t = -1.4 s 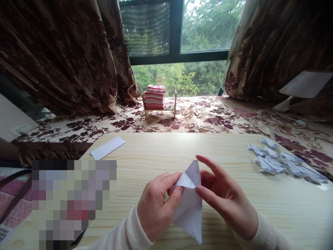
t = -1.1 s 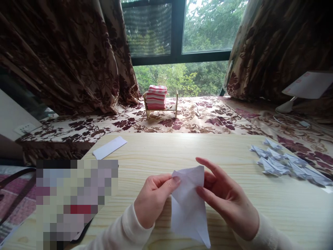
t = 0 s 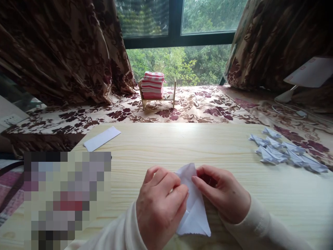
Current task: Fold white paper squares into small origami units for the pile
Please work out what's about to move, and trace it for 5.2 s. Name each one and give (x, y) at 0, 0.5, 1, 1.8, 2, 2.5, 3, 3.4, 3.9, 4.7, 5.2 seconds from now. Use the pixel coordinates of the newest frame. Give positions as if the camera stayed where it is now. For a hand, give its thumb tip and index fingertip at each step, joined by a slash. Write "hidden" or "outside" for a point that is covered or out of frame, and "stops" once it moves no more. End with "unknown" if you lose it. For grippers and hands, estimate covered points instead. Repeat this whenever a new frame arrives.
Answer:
creased white paper: (194, 202) (191, 204) (191, 206) (191, 202) (191, 203) (191, 208) (193, 208) (193, 208) (193, 208) (195, 213) (190, 208)
left hand: (182, 188)/(187, 192) (183, 191)/(186, 179) (182, 190)/(184, 182) (183, 187)/(188, 180) (183, 189)/(188, 181) (182, 190)/(187, 182) (176, 182)/(171, 184) (175, 181)/(174, 188) (176, 180)/(175, 188) (179, 186)/(180, 191) (175, 181)/(175, 186)
right hand: (192, 178)/(193, 185) (192, 182)/(192, 186) (192, 184)/(186, 184) (193, 180)/(202, 189) (193, 180)/(197, 189) (193, 183)/(192, 188) (192, 182)/(202, 191) (192, 181)/(201, 191) (192, 182)/(197, 189) (194, 184)/(196, 189) (197, 182)/(192, 185)

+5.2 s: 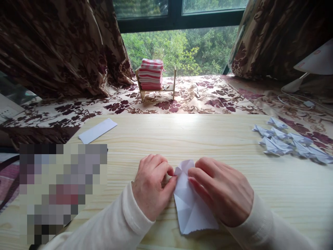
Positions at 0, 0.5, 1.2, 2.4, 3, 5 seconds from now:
creased white paper: (188, 201) (188, 201) (188, 203) (183, 202) (183, 204) (182, 196)
left hand: (173, 173)/(173, 178) (175, 175)/(178, 178) (176, 176)/(179, 181) (173, 175)/(180, 175) (172, 182)/(177, 181) (168, 214)/(175, 197)
right hand: (196, 175)/(191, 178) (191, 185)/(182, 180) (190, 186)/(186, 184) (189, 180)/(182, 179) (187, 183)/(177, 178) (197, 186)/(184, 187)

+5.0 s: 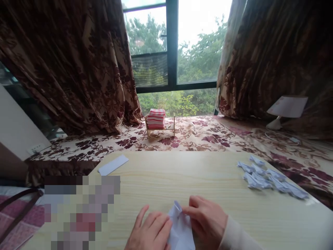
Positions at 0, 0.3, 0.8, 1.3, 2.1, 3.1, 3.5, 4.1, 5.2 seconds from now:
creased white paper: (180, 228) (184, 232) (187, 236) (186, 236) (187, 235) (186, 233) (185, 234) (183, 235) (185, 231)
left hand: (168, 239)/(173, 227) (176, 242)/(183, 229) (181, 235)/(185, 216) (181, 231)/(184, 215) (181, 236)/(184, 214) (184, 236)/(183, 215) (181, 234)/(183, 215) (185, 233)/(183, 215) (187, 236)/(183, 216)
right hand: (194, 222)/(183, 222) (194, 222)/(183, 222) (194, 221)/(180, 218) (192, 228)/(183, 220) (193, 213)/(180, 206) (179, 206)/(181, 213) (182, 208)/(171, 204) (177, 202)/(176, 210) (177, 206)/(182, 210)

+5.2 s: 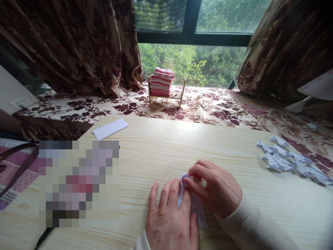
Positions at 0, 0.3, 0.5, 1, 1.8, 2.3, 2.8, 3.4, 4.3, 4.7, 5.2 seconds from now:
left hand: (197, 207)/(192, 187) (198, 208)/(192, 188) (199, 208)/(191, 188) (198, 208)/(192, 188) (201, 210)/(190, 187) (201, 210)/(190, 186) (201, 209)/(191, 188) (197, 213)/(192, 187) (195, 213)/(191, 188) (196, 215)/(193, 190) (197, 215)/(194, 189)
right hand: (186, 177)/(190, 181) (188, 176)/(189, 181) (187, 177)/(183, 178) (189, 176)/(185, 178) (187, 179)/(185, 181) (186, 179)/(191, 189) (188, 178)/(187, 177) (188, 181)/(185, 185) (198, 184)/(182, 187) (198, 185)/(183, 189) (204, 181)/(189, 178)

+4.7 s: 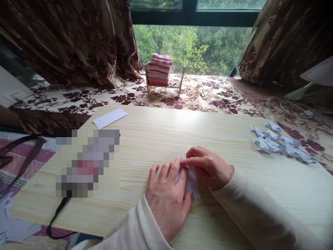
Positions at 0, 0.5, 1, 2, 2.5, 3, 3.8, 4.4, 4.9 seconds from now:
right hand: (193, 164)/(179, 169) (199, 161)/(185, 159) (194, 164)/(185, 165) (187, 160)/(189, 166) (188, 159)/(190, 165) (187, 160)/(190, 166) (188, 161)/(182, 158) (188, 161)/(180, 162) (186, 160)/(179, 162)

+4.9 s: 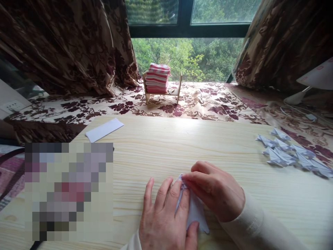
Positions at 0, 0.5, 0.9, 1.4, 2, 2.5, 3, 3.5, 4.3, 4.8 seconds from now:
creased white paper: (193, 206) (193, 205) (189, 208) (191, 217) (189, 183) (186, 190) (191, 199) (191, 197) (192, 181) (191, 180)
left hand: (196, 216)/(190, 190) (197, 219)/(193, 194) (171, 192)/(170, 191) (178, 197)/(177, 196) (200, 162)/(197, 169) (192, 165)/(199, 171) (197, 170)/(204, 176) (193, 168)/(202, 179) (193, 166)/(202, 163) (190, 163)/(193, 162)
right hand: (188, 180)/(181, 181) (188, 179)/(182, 177) (188, 180)/(182, 176) (191, 186)/(187, 183) (204, 166)/(199, 166) (197, 169)/(194, 171) (199, 171)/(197, 176) (198, 169)/(195, 173) (198, 166)/(195, 168) (196, 169)/(192, 174)

